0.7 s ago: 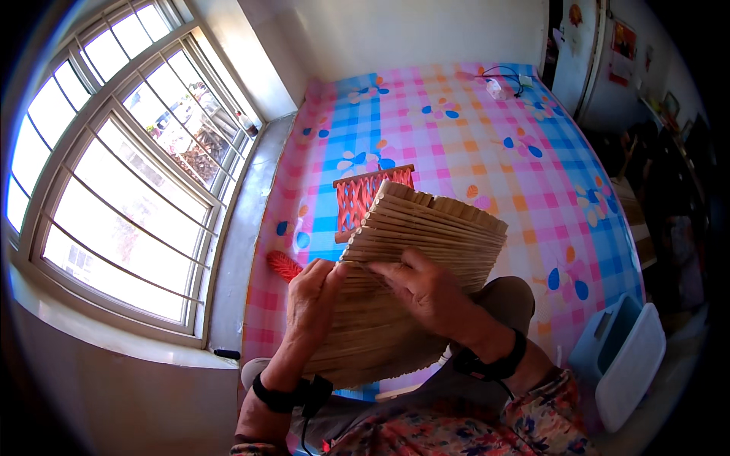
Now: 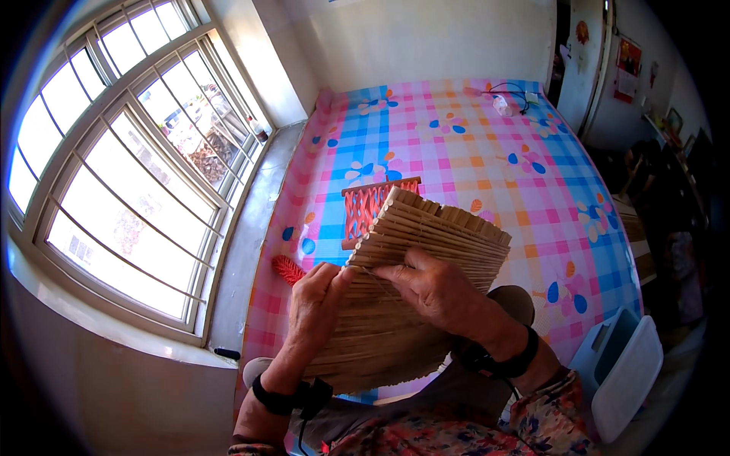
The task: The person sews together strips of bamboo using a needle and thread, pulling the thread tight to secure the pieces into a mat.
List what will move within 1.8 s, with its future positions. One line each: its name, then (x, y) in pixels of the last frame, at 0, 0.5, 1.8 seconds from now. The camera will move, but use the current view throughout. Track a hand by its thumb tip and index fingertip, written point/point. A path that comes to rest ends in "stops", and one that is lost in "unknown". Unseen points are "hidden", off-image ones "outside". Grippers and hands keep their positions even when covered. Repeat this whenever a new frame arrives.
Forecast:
bamboo strip mat: (397, 296) (398, 315) (419, 341)
left hand: (349, 271)/(339, 285) (391, 298)/(376, 301) (456, 369)/(441, 367)
right hand: (399, 288)/(377, 272) (425, 312)/(407, 294) (476, 373)/(468, 365)

